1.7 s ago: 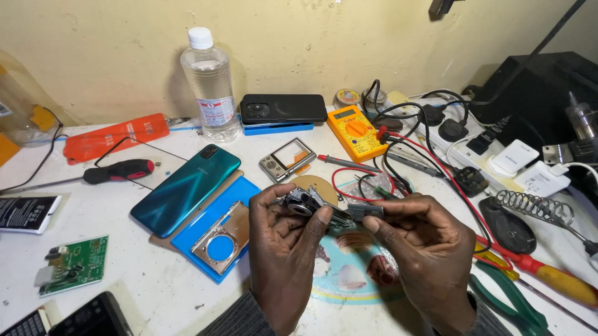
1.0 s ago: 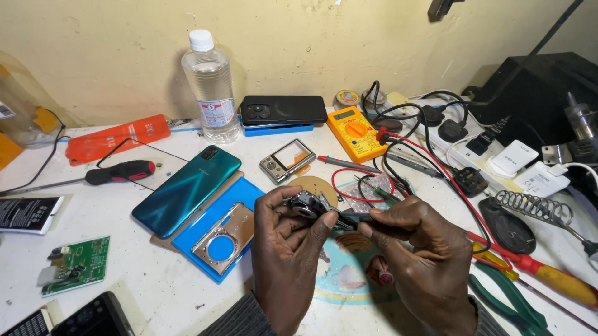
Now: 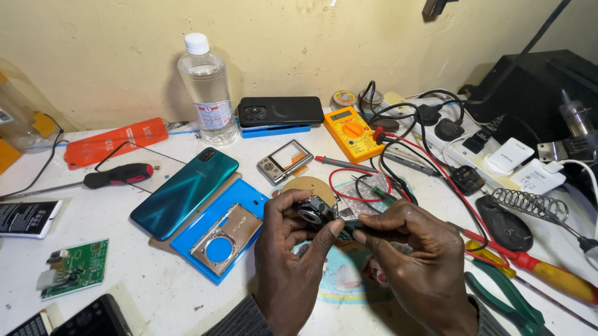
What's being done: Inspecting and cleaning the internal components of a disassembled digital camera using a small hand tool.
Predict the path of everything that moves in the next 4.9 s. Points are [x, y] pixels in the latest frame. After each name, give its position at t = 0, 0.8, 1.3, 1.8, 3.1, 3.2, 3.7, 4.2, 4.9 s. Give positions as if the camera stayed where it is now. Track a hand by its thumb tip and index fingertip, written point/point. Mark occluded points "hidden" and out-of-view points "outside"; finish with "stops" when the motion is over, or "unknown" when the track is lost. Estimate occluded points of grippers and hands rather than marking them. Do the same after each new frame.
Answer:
digital camera internal assembly: [320, 215] [324, 214] [325, 208] [351, 229] [330, 214] [331, 214] [329, 215] [339, 220] [347, 239]
left hand: [338, 222]/[310, 196] [333, 221]/[306, 193] [309, 207]/[297, 188] [340, 223]/[332, 202] [314, 208]/[307, 189] [313, 209]/[305, 186] [319, 211]/[325, 190] [323, 216]/[337, 182] [331, 214]/[341, 220]
right hand: [358, 232]/[364, 224] [354, 227]/[358, 236] [356, 226]/[353, 212] [392, 206]/[368, 167] [373, 217]/[365, 207] [373, 219]/[365, 208] [367, 233]/[361, 224] [382, 230]/[375, 223] [371, 212]/[358, 199]

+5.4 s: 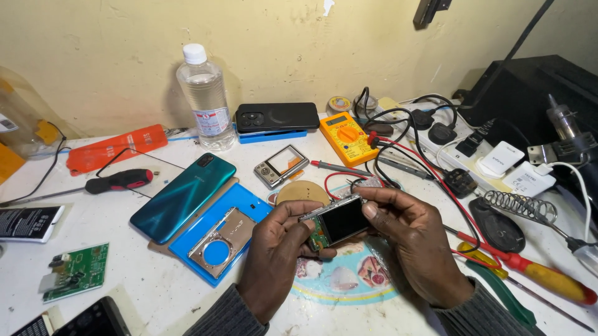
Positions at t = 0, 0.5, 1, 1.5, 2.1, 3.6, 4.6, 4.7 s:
digital camera internal assembly: [336, 223] [332, 225] [333, 217] [335, 218] [336, 220] [352, 211] [343, 223] [344, 223]
left hand: [311, 221]/[322, 209] [308, 224]/[317, 213] [319, 226]/[322, 207] [319, 225]/[323, 208] [308, 210]/[312, 198] [324, 216]/[347, 213] [335, 249]/[336, 221] [338, 251]/[335, 220]
right hand: [366, 208]/[356, 191] [361, 217]/[355, 201] [366, 217]/[361, 196] [365, 220]/[360, 199] [369, 205]/[352, 192] [370, 206]/[356, 184] [359, 231]/[350, 185] [362, 233]/[350, 184]

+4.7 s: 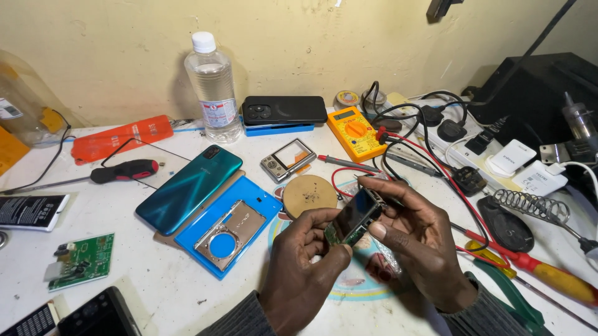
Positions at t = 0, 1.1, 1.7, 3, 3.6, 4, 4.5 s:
digital camera internal assembly: [354, 218] [354, 226] [354, 223] [325, 217] [333, 214] stops
left hand: [348, 246]/[344, 215] [348, 260]/[339, 211] [332, 215]/[363, 208] [323, 211]/[303, 205] [321, 205]/[330, 202] [341, 220]/[327, 204] [341, 222]/[321, 209]
right hand: [374, 229]/[362, 179] [384, 241]/[371, 184] [370, 212]/[365, 187] [359, 229]/[355, 205] [363, 237]/[368, 192] [373, 233]/[373, 191] [375, 231]/[374, 189]

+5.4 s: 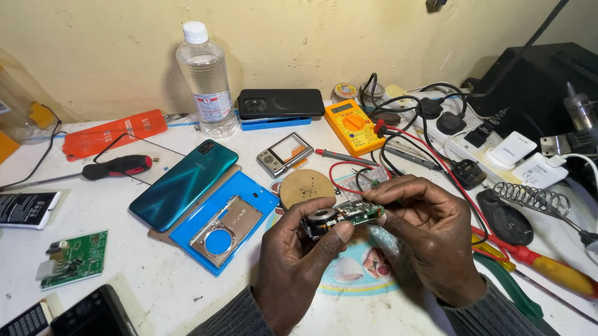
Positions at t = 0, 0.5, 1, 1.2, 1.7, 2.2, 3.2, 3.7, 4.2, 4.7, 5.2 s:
digital camera internal assembly: [342, 218] [342, 218] [341, 218] [341, 217] [336, 215] [336, 217] [334, 215] [330, 210] [323, 214] [322, 216] [319, 218]
left hand: [347, 226]/[339, 200] [354, 238]/[335, 195] [354, 240]/[330, 191] [353, 239]/[330, 190] [340, 225]/[333, 199] [339, 220]/[333, 201] [295, 202]/[332, 204] [311, 206]/[311, 191] [314, 207]/[313, 194] [313, 208]/[310, 196] [309, 203]/[309, 208]
right hand: [375, 216]/[381, 201] [377, 217]/[387, 207] [380, 216]/[389, 207] [380, 216]/[388, 208] [382, 212]/[383, 199] [385, 207]/[380, 202] [378, 220]/[372, 203] [375, 218]/[370, 200] [349, 233]/[353, 214] [350, 231]/[360, 218] [344, 238]/[354, 224]

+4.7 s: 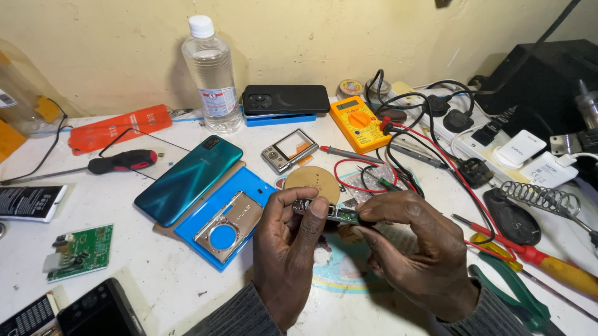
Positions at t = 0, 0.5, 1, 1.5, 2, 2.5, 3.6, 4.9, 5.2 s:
left hand: [320, 205]/[317, 193] [315, 199]/[316, 205] [317, 199]/[317, 204] [316, 198]/[317, 205] [317, 199]/[317, 204] [317, 199]/[320, 207] [302, 193]/[330, 203] [318, 194]/[324, 177] [311, 188]/[337, 184]
right hand: [357, 228]/[367, 215] [350, 236]/[361, 221] [354, 233]/[357, 223] [350, 235]/[356, 221] [352, 233]/[360, 217] [355, 234]/[359, 224] [362, 221]/[364, 204] [357, 232]/[359, 214] [375, 227]/[373, 217]

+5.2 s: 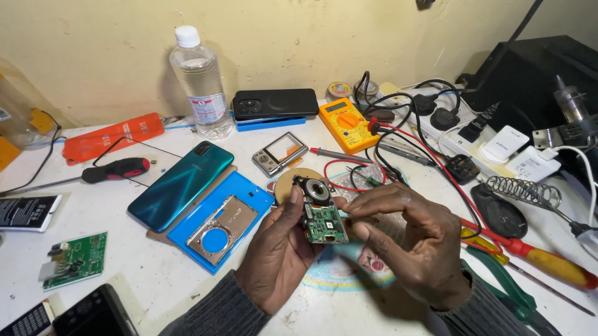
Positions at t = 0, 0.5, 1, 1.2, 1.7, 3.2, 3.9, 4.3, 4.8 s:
digital camera internal assembly: [320, 211] [322, 218] [327, 222] [328, 226] [319, 230] [313, 222] [302, 215] [309, 217] [300, 212]
left hand: [297, 189]/[324, 185] [299, 193]/[333, 187] [313, 204]/[341, 186] [317, 209]/[347, 195] [306, 194]/[345, 205] [294, 197]/[309, 186] [304, 199]/[308, 185] [314, 203]/[320, 187] [315, 204]/[308, 180]
right hand: [357, 225]/[355, 215] [357, 214]/[355, 208] [361, 206]/[361, 191] [361, 210]/[356, 195] [359, 210]/[350, 194] [321, 262]/[333, 175] [324, 244]/[318, 209] [355, 207]/[349, 201] [329, 234]/[335, 226]

